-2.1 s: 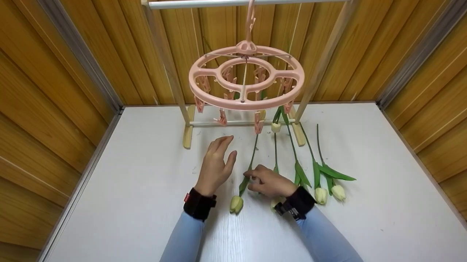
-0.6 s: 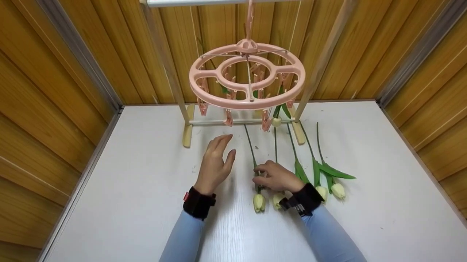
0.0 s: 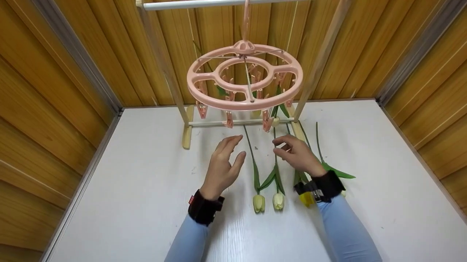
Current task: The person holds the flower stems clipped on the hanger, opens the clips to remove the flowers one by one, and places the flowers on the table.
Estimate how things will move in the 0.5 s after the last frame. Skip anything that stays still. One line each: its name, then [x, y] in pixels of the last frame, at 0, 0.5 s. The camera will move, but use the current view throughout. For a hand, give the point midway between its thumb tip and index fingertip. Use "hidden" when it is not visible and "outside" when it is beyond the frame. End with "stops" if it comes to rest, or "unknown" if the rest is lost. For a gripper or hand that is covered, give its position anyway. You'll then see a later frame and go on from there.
left hand: [248, 146] [266, 135]
right hand: [277, 149] [294, 120]

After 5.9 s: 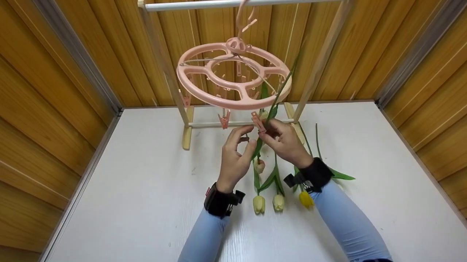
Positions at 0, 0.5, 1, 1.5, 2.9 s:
left hand: [258, 135] [255, 127] [257, 128] [258, 128] [247, 127]
right hand: [263, 134] [259, 136] [257, 137] [257, 139] [258, 147]

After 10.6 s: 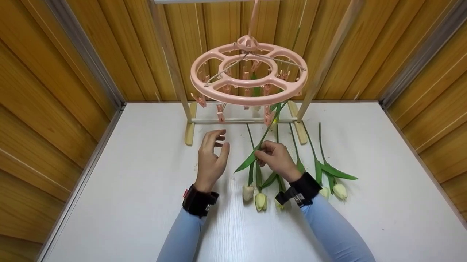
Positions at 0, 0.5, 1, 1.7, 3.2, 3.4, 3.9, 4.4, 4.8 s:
pale pink tulip: [258, 149] [251, 152] [247, 154] [239, 160] [236, 164] stops
right hand: [259, 156] [252, 160] [249, 162] [242, 163] [240, 166] [239, 166] [240, 169] [248, 167] [262, 159]

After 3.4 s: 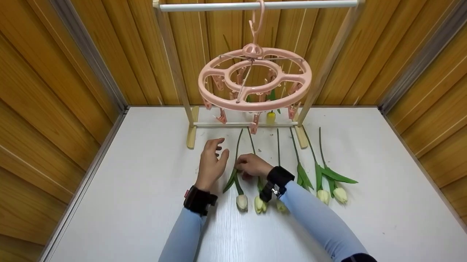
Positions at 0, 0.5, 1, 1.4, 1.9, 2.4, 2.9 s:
left hand: [230, 147] [230, 146] [230, 146] [230, 144] [222, 137] [210, 115] [219, 111]
right hand: [240, 170] [241, 172] [249, 171] [263, 162] [272, 140] [275, 130] [284, 129]

